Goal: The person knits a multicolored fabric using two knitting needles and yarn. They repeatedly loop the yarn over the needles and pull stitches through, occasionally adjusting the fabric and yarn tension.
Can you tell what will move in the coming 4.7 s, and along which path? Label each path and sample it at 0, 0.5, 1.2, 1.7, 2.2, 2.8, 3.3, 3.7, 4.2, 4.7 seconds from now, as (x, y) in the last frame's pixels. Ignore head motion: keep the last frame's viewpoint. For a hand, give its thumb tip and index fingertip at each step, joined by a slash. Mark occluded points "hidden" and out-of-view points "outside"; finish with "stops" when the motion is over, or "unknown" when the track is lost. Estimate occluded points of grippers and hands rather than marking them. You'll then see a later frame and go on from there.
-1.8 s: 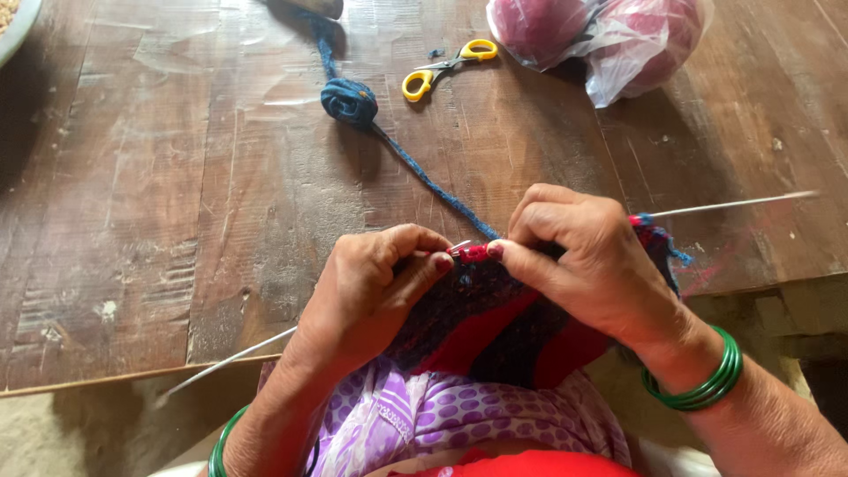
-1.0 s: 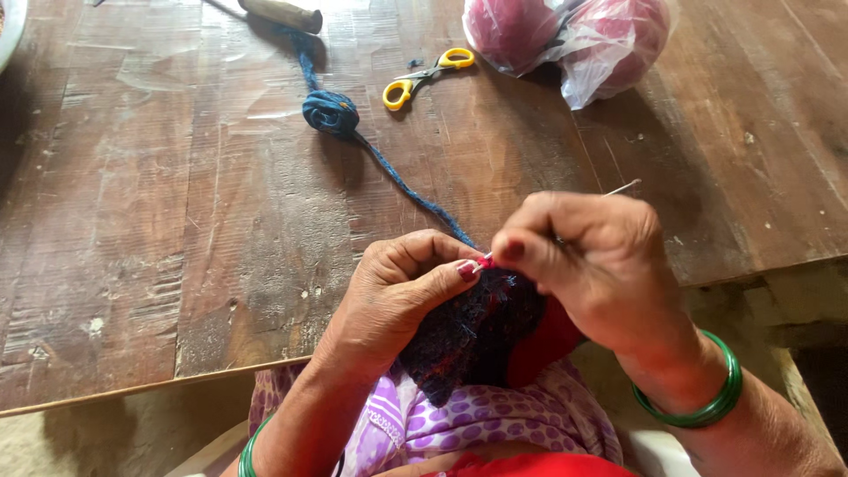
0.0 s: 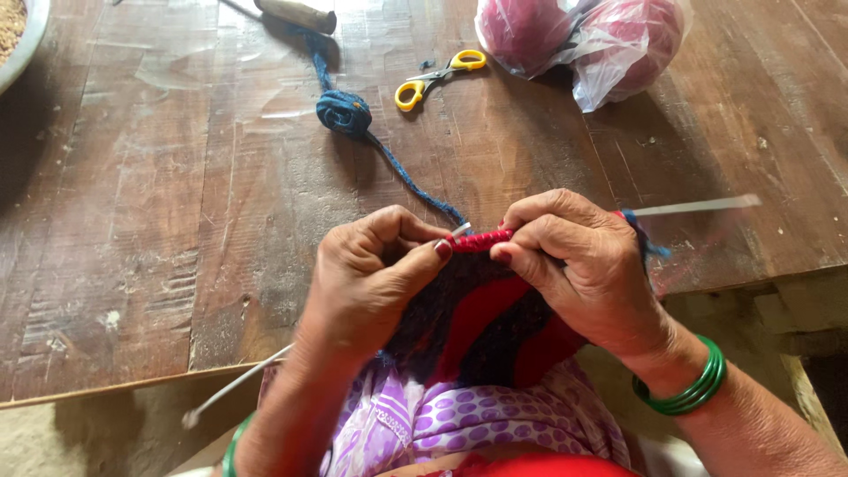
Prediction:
red and navy knitted fabric: (490, 315) (508, 314) (503, 321) (484, 319) (480, 332) (490, 333) (475, 340) (492, 344) (502, 331) (502, 317)
grey knitting needle: (265, 366) (324, 371) (284, 357) (259, 384) (234, 411) (256, 412) (250, 406) (289, 375) (279, 386) hidden
grey knitting needle: (636, 213) (489, 220) (655, 253) (659, 241) (659, 213) (637, 219) (659, 233) (624, 259) (685, 259) (650, 219)
left hand: (448, 246)/(451, 242) (468, 251)/(471, 229) (464, 269)/(468, 252) (434, 250)/(454, 242) (434, 266)/(453, 263) (450, 276)/(460, 263) (443, 276)/(456, 276) (460, 291)/(462, 274) (449, 274)/(451, 261) (455, 238)/(462, 232)
right hand: (493, 251)/(516, 247) (511, 222)/(503, 235) (499, 236)/(525, 259) (489, 241)/(525, 255) (471, 266)/(510, 265) (487, 268)/(497, 251) (480, 276)/(496, 271) (484, 278)/(480, 241) (531, 272)/(510, 251) (499, 274)/(544, 235)

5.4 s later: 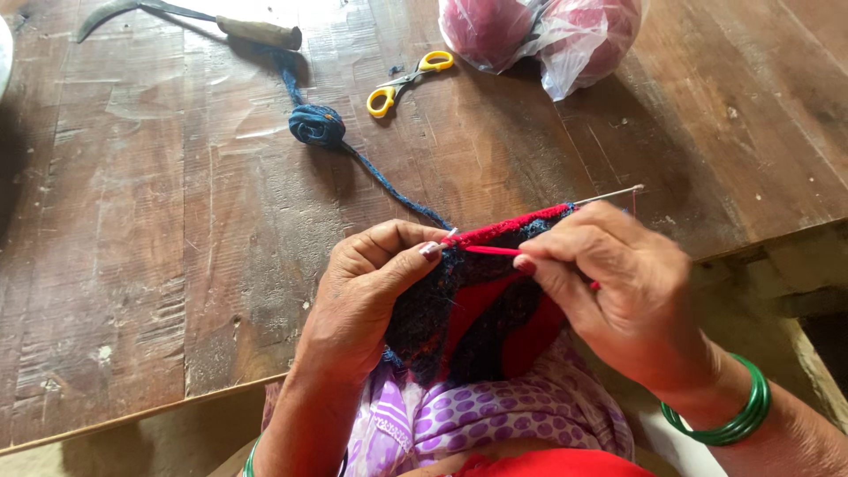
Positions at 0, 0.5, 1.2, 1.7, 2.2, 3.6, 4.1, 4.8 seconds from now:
red and navy knitted fabric: (484, 305) (474, 342) (460, 327) (478, 317) (483, 310) (464, 325) (482, 334) (485, 330)
grey knitting needle: hidden hidden (229, 409) (300, 379) (281, 393) (237, 398) (282, 379) (286, 375)
grey knitting needle: (543, 215) (584, 183) (602, 197) (633, 267) (633, 255) (604, 221) (602, 230) (608, 239)
left hand: (432, 248)/(448, 245) (472, 266)/(474, 270) (418, 277)/(428, 269) (411, 233)/(409, 225) (432, 246)/(437, 223) (417, 274)/(433, 269) (451, 285)/(446, 267) (459, 284)/(445, 273)
right hand: (523, 258)/(539, 248) (440, 256)/(475, 250) (477, 270)/(483, 259) (463, 241)/(472, 244) (479, 218)/(489, 231) (458, 266)/(472, 265) (474, 264)/(489, 268) (485, 268)/(498, 265)

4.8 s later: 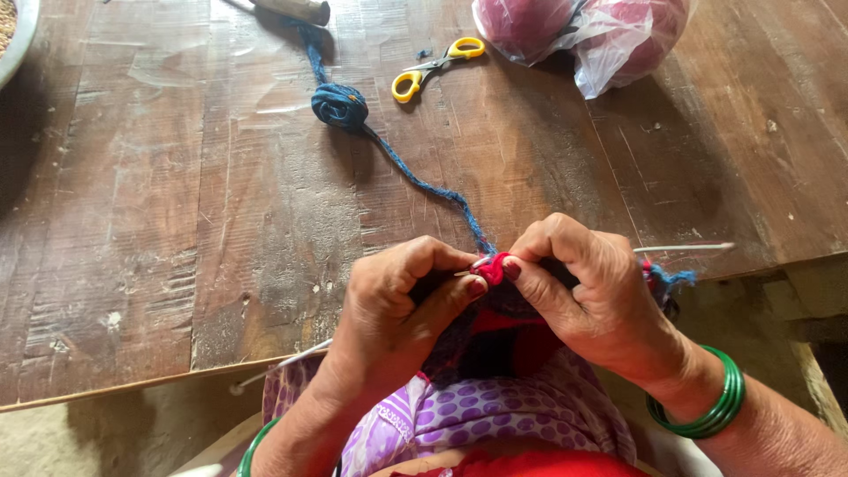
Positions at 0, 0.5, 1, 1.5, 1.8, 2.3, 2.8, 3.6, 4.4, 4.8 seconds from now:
red and navy knitted fabric: (504, 331) (498, 335) (494, 326) (494, 325) (483, 337) (491, 336) (455, 366) (482, 332) (511, 312) (508, 309)
grey knitting needle: (298, 358) (279, 359) hidden hidden hidden hidden hidden hidden (277, 346) (312, 375)
grey knitting needle: (643, 249) (670, 249) (676, 225) (527, 274) (536, 280) (540, 288) (670, 268) (621, 238) (701, 230) (689, 268)
left hand: (481, 281)/(467, 269) (453, 285)/(448, 275) (454, 291)/(469, 279) (471, 286)/(489, 281) (486, 287)/(505, 283) (494, 296)/(513, 290) (503, 289)/(518, 291) (469, 284)/(486, 276) (457, 277)/(459, 262) (459, 241)/(460, 231)
right hand: (508, 267)/(522, 266) (521, 273)/(512, 253) (525, 251)/(515, 239) (553, 242)/(573, 249) (560, 331)/(577, 319) (556, 269)/(576, 283) (485, 346)/(512, 332) (523, 287)/(531, 275) (521, 271)/(546, 266) (521, 240)/(530, 246)

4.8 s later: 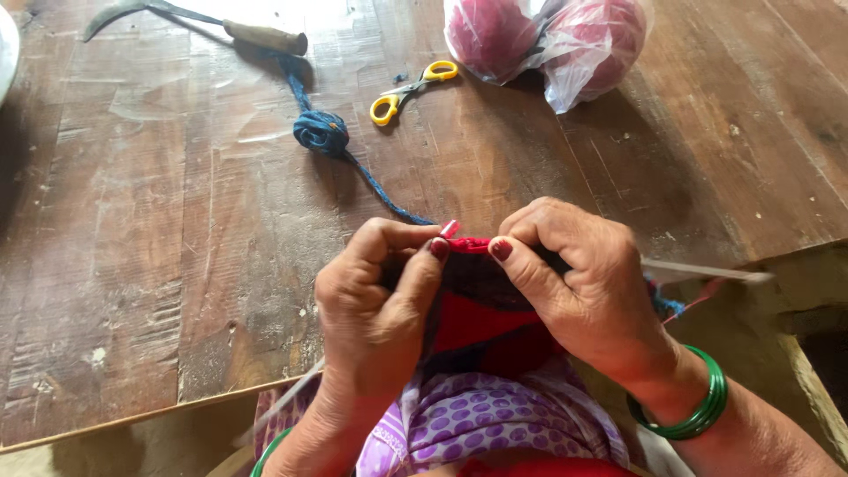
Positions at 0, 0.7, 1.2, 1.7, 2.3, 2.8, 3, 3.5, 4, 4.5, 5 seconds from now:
red and navy knitted fabric: (488, 311) (499, 306) (478, 311) (475, 310) (460, 284) (419, 232) (420, 241) (441, 285) (475, 304) (499, 297) (477, 294)
grey knitting needle: (298, 387) (301, 382) (260, 396) (278, 401) hidden hidden hidden (194, 328) (221, 337) (220, 396) (219, 441)
grey knitting needle: (652, 264) (470, 245) (651, 266) (452, 249) (427, 210) (402, 169) (390, 150) (434, 206) (482, 227) (542, 246) (523, 270)
left hand: (438, 248)/(438, 238) (449, 267)/(449, 241) (432, 281)/(437, 254) (424, 269)/(438, 245) (426, 187)/(449, 151) (387, 89)/(393, 83) (359, 152)/(360, 136) (388, 215)/(390, 197) (413, 222)/(413, 214) (420, 258)/(440, 253) (411, 276)/(426, 264)
right hand: (496, 244)/(505, 250) (502, 245)/(493, 264) (484, 263)/(466, 232) (478, 260)/(459, 247) (513, 200)/(496, 177) (434, 96)/(409, 123) (419, 161)/(400, 140) (441, 214)/(436, 204) (483, 239)/(472, 210) (534, 259)/(544, 237) (526, 278)/(539, 263)

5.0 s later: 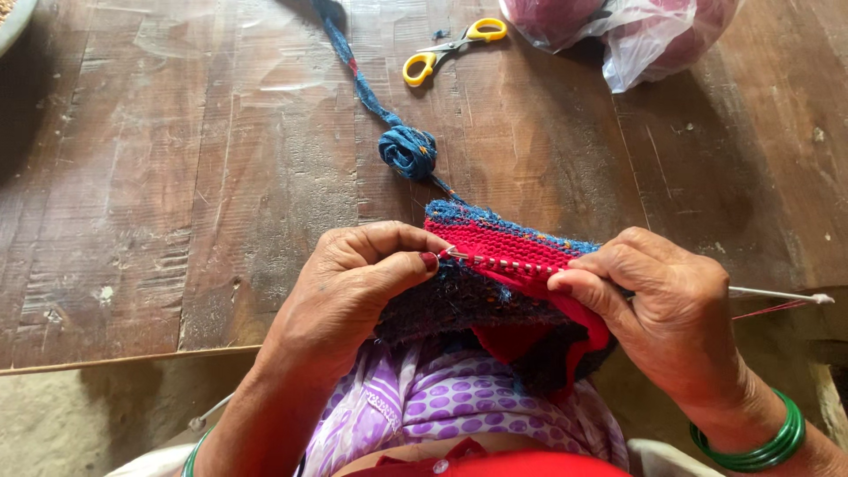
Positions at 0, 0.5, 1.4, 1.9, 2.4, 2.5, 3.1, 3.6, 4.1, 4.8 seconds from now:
red and navy knitted fabric: (501, 291) (513, 291) (488, 341) (487, 317) (489, 324) (490, 324) (511, 333) (505, 280) (468, 359) (501, 334)
grey knitting needle: (216, 408) (212, 365) (240, 375) (255, 380) (262, 386) (263, 387) (291, 377) (295, 370) (204, 396) (288, 362)
grey knitting needle: (556, 272) (567, 265) (553, 253) (527, 224) (531, 238) (528, 241) (541, 253) (531, 241) (505, 283) (696, 311)
left hand: (431, 263)/(449, 252) (441, 275)/(456, 276) (450, 281)/(468, 274) (449, 268)/(465, 261) (455, 292)/(474, 286) (456, 293)/(476, 285) (486, 309)/(498, 300) (486, 293)/(495, 289) (421, 318)/(461, 294) (451, 251)/(442, 239)
right hand: (558, 281)/(576, 267) (564, 276)/(589, 256) (532, 281)/(534, 245) (538, 285)/(539, 269) (552, 257)/(588, 274) (557, 273)/(593, 309) (565, 281)/(585, 265) (439, 365)/(466, 350) (503, 302)/(519, 290) (516, 266)/(529, 270)

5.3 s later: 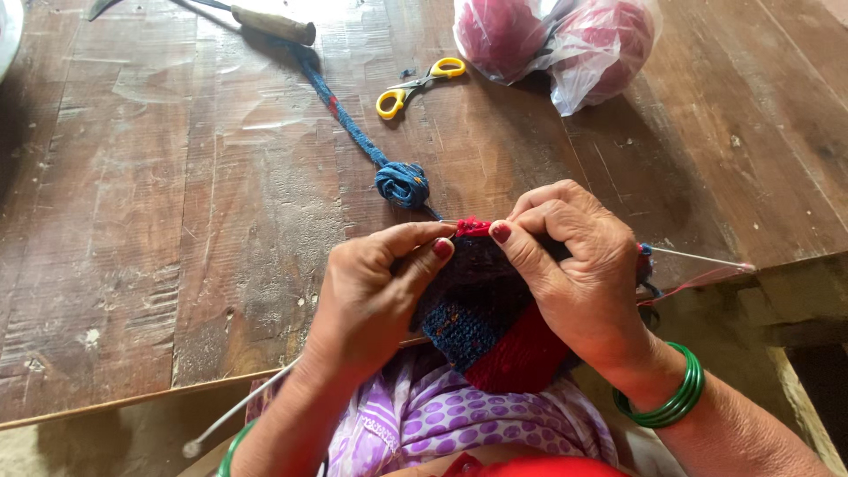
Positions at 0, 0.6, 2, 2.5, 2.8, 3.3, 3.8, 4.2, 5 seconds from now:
red and navy knitted fabric: (493, 311) (485, 304) (486, 324) (497, 306) (497, 307) (496, 302) (501, 295) (499, 310) (495, 308)
grey knitting needle: (272, 382) (219, 401) (248, 395) (229, 387) (226, 396) (222, 413) (206, 417) (207, 433) hidden
grey knitting needle: (656, 250) (626, 233) (603, 208) (598, 205) (600, 262) (600, 219) (604, 186) (585, 201) (608, 208)
left hand: (444, 252)/(453, 234) (419, 248)/(432, 238) (439, 244)/(450, 236) (421, 223)/(422, 222) (425, 192)/(424, 193) (417, 215)/(430, 206) (415, 242)/(429, 236) (426, 227)/(433, 220) (426, 199)/(434, 196)
right hand: (498, 228)/(513, 236) (482, 240)/(493, 242) (470, 268)/(492, 253) (467, 240)/(480, 230) (462, 199)/(471, 212) (473, 201)/(490, 211) (460, 222)/(483, 222) (460, 207)/(469, 215) (447, 209)/(466, 197)

